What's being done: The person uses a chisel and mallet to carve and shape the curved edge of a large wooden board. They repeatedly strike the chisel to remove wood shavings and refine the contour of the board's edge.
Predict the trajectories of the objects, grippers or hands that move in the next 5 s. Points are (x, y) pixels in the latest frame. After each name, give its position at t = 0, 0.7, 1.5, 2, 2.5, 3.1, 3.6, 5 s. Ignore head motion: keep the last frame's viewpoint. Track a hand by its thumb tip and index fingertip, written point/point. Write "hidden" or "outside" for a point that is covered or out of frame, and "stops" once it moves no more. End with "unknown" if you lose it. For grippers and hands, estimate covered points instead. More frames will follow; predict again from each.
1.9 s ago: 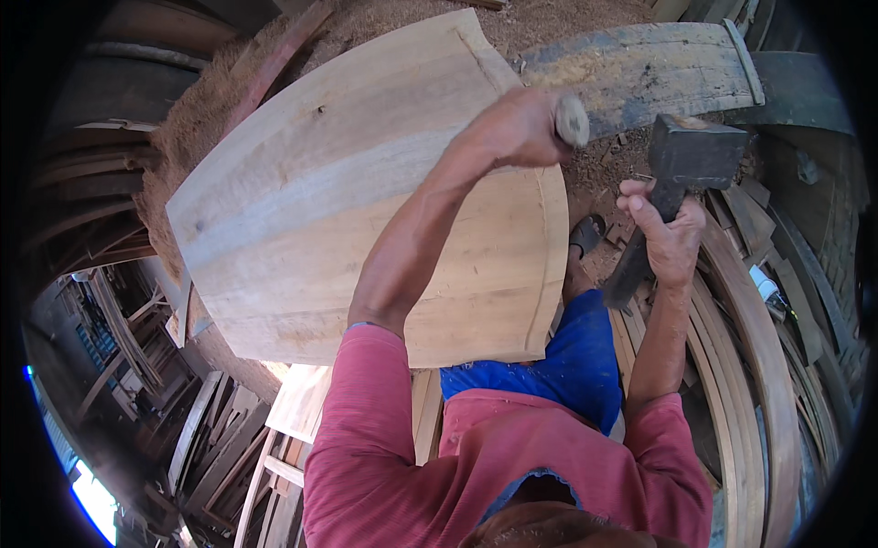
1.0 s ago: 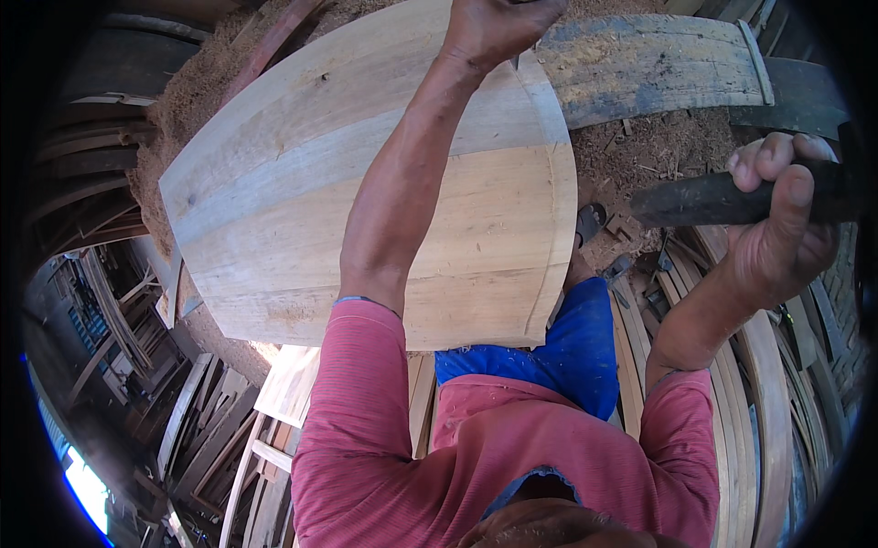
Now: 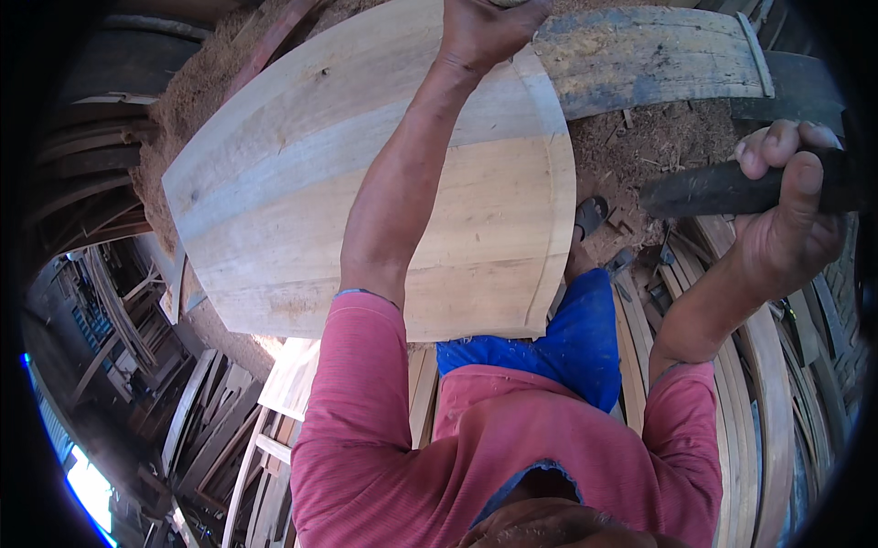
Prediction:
wooden-handled chisel: (505, 5) (490, 2) outside (517, 35) outside (541, 30) (606, 12) (422, 50)
dark square-headed mallet: (768, 185) (641, 13) (830, 182) (609, 22) (697, 144) (756, 174) (759, 157) (586, 188)
left hand: outside outside outside (557, 40)/outside outside (625, 5)/(619, 1) (627, 28)/(625, 24) (453, 61)/(439, 14)
right hand: (797, 166)/(800, 123) (606, 27)/(621, 15) (815, 140)/(828, 128) (631, 53)/(649, 30) (644, 137)/(651, 140) (744, 152)/(750, 153) (768, 124)/(770, 122) (569, 178)/(571, 170)

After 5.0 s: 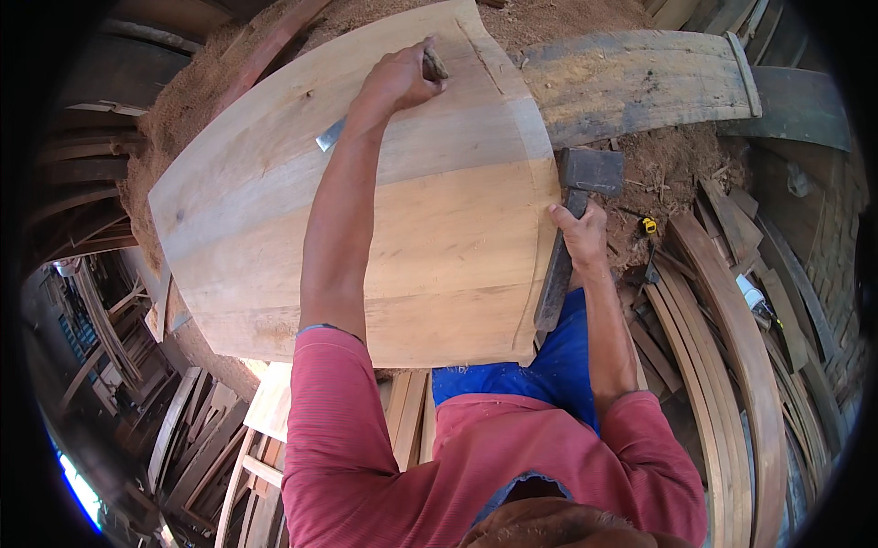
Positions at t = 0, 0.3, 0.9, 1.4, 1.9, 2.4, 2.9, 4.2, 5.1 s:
wooden-handled chisel: (412, 75) (410, 116) (448, 85) (491, 91) (488, 91) (484, 83) (501, 49) (477, 55) (515, 41)
dark square-headed mallet: (573, 216) (578, 244) (577, 254) (673, 233) (686, 295) (688, 295) (800, 133) (572, 49) (818, 171)
large curved wooden board: (364, 203) (362, 221) (370, 226) (363, 221) stops
left hand: (443, 87)/(429, 37) (451, 122)/(450, 67) (460, 104)/(454, 80) (543, 37)/(523, 20) (535, 37)/(516, 19) (529, 29)/(510, 7) (525, 71)/(513, 38) (536, 56)/(521, 21) (549, 53)/(531, 38)
right hand: (557, 206)/(559, 198) (560, 239)/(562, 232) (560, 252)/(559, 237) (644, 221)/(649, 209) (731, 291)/(753, 240) (746, 305)/(769, 244) (665, 82)/(678, 62) (598, 80)/(617, 51) (767, 128)/(783, 92)

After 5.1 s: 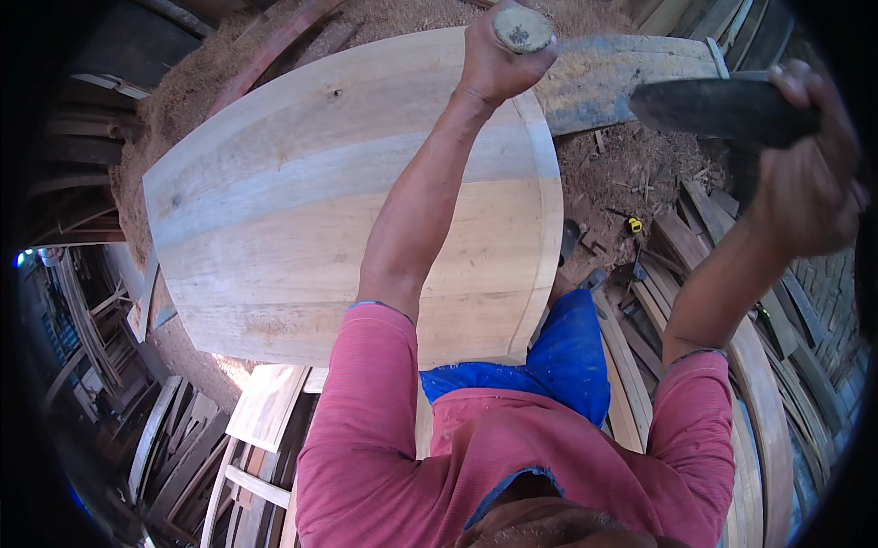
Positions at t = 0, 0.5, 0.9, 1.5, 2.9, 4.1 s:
wooden-handled chisel: (521, 33) (515, 22) (504, 28) (490, 27) (521, 60) (509, 48)
dark square-headed mallet: (775, 112) (693, 99) (772, 175) (652, 113) (703, 165) (677, 128)
left hand: (549, 43)/(535, 31) (541, 32)/(527, 16) (538, 36)/(526, 20) (531, 26)/(503, 13) (607, 44)/(606, 38) (597, 26)/(595, 17)
right hand: (730, 87)/(738, 56) (635, 92)/(650, 89) (764, 123)/(768, 108) (607, 119)/(615, 101) (724, 126)/(725, 129) (688, 80)/(684, 87)

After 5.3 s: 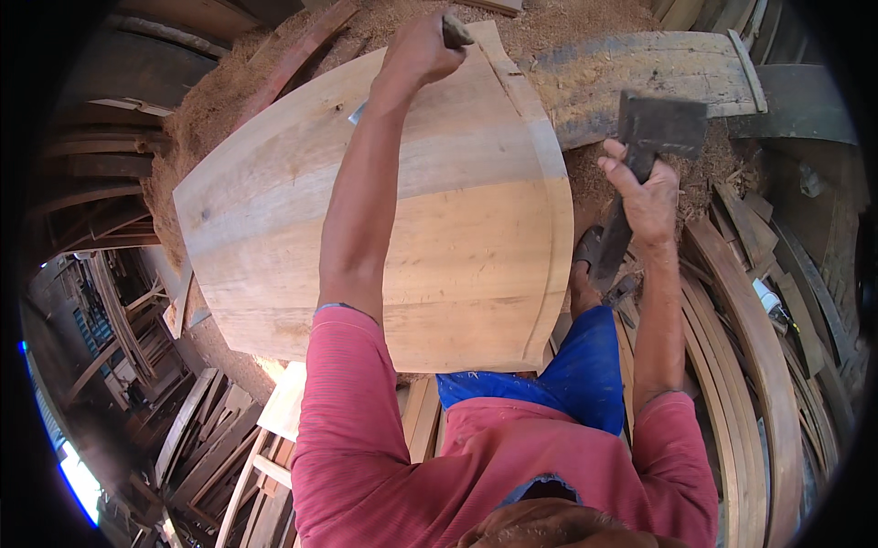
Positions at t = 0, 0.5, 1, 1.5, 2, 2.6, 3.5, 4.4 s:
wooden-handled chisel: (446, 36) (394, 80) (402, 101) (472, 88) (517, 51) (500, 62) (498, 28) (500, 45)
dark square-headed mallet: (641, 164) (585, 253) (584, 274) (631, 242) (708, 297) (704, 288) (658, 140) (626, 95)
large curved wooden board: (381, 216) (382, 226) (377, 245) stops
left hand: (467, 60)/(448, 31) (427, 85)/(406, 59) (431, 109)/(411, 85) (522, 42)/(506, 29) (555, 47)/(544, 38) (539, 38)/(529, 28) (530, 26)/(513, 16) (547, 55)/(536, 25)
right hand: (610, 160)/(612, 155) (568, 241)/(570, 234) (569, 268)/(575, 252) (604, 235)/(612, 213) (743, 282)/(751, 241) (757, 287)/(765, 241) (595, 127)/(616, 114) (589, 102)/(617, 94)

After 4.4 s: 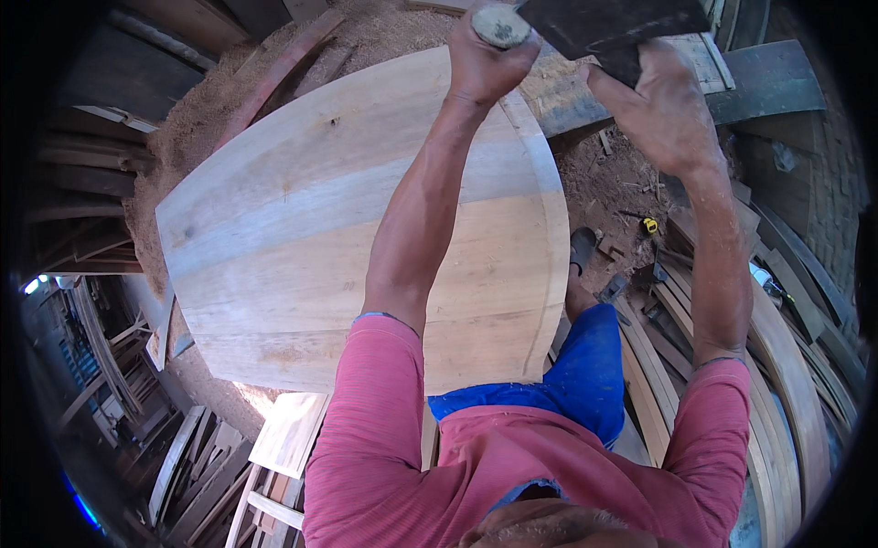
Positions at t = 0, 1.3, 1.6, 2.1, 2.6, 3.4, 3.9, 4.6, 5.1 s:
wooden-handled chisel: (499, 30) (514, 38) (520, 29) (513, 34) (507, 42) (534, 64) (508, 36) (528, 67) (520, 39)
dark square-headed mallet: (620, 55) (679, 51) (656, 76) (750, 162) (632, 71) (623, 64) (734, 135) (630, 57) (762, 148)
left hand: (542, 38)/(532, 12) (543, 52)/(537, 33) (546, 40)/(533, 20) (544, 37)/(531, 26) (545, 46)/(526, 31) (563, 75)/(545, 57) (541, 44)/(527, 26) (566, 79)/(545, 59) (552, 51)/(536, 34)
right hand: (590, 61)/(611, 58) (614, 58)/(628, 40) (609, 72)/(623, 71) (763, 118)/(760, 106) (611, 82)/(617, 63) (626, 90)/(634, 70) (687, 111)/(694, 110) (615, 86)/(629, 61) (716, 122)/(722, 115)

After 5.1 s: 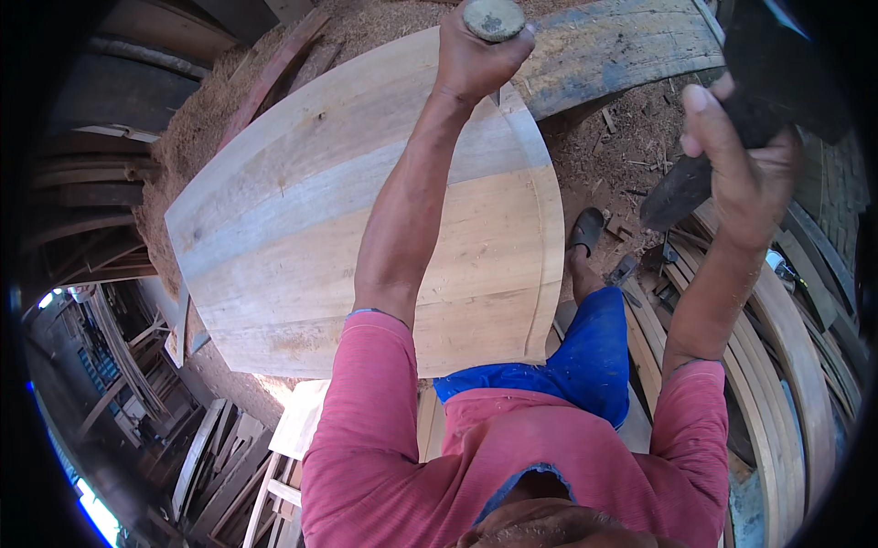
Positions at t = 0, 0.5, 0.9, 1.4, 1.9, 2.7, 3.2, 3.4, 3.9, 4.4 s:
wooden-handled chisel: (492, 23) (509, 67) (493, 29) (514, 53) (498, 41) (511, 68) (497, 35) (526, 71) (520, 71) (570, 42)
dark square-headed mallet: (752, 121) (581, 48) (705, 120) (787, 120) (681, 91) (599, 60) (640, 101) (680, 158) (720, 183) (662, 83)
left hand: (527, 32)/(509, 17) (549, 70)/(530, 52) (528, 39)/(511, 28) (546, 67)/(526, 55) (541, 50)/(519, 39) (555, 80)/(536, 58) (548, 47)/(520, 29) (587, 20)/(574, 16) (596, 47)/(591, 46) (606, 50)/(625, 51)
right hand: (696, 94)/(702, 85) (596, 75)/(608, 44) (643, 99)/(656, 92) (726, 78)/(743, 41) (621, 83)/(634, 81) (593, 77)/(612, 70) (604, 113)/(614, 95) (643, 144)/(651, 145) (727, 143)/(731, 147) (642, 69)/(648, 83)

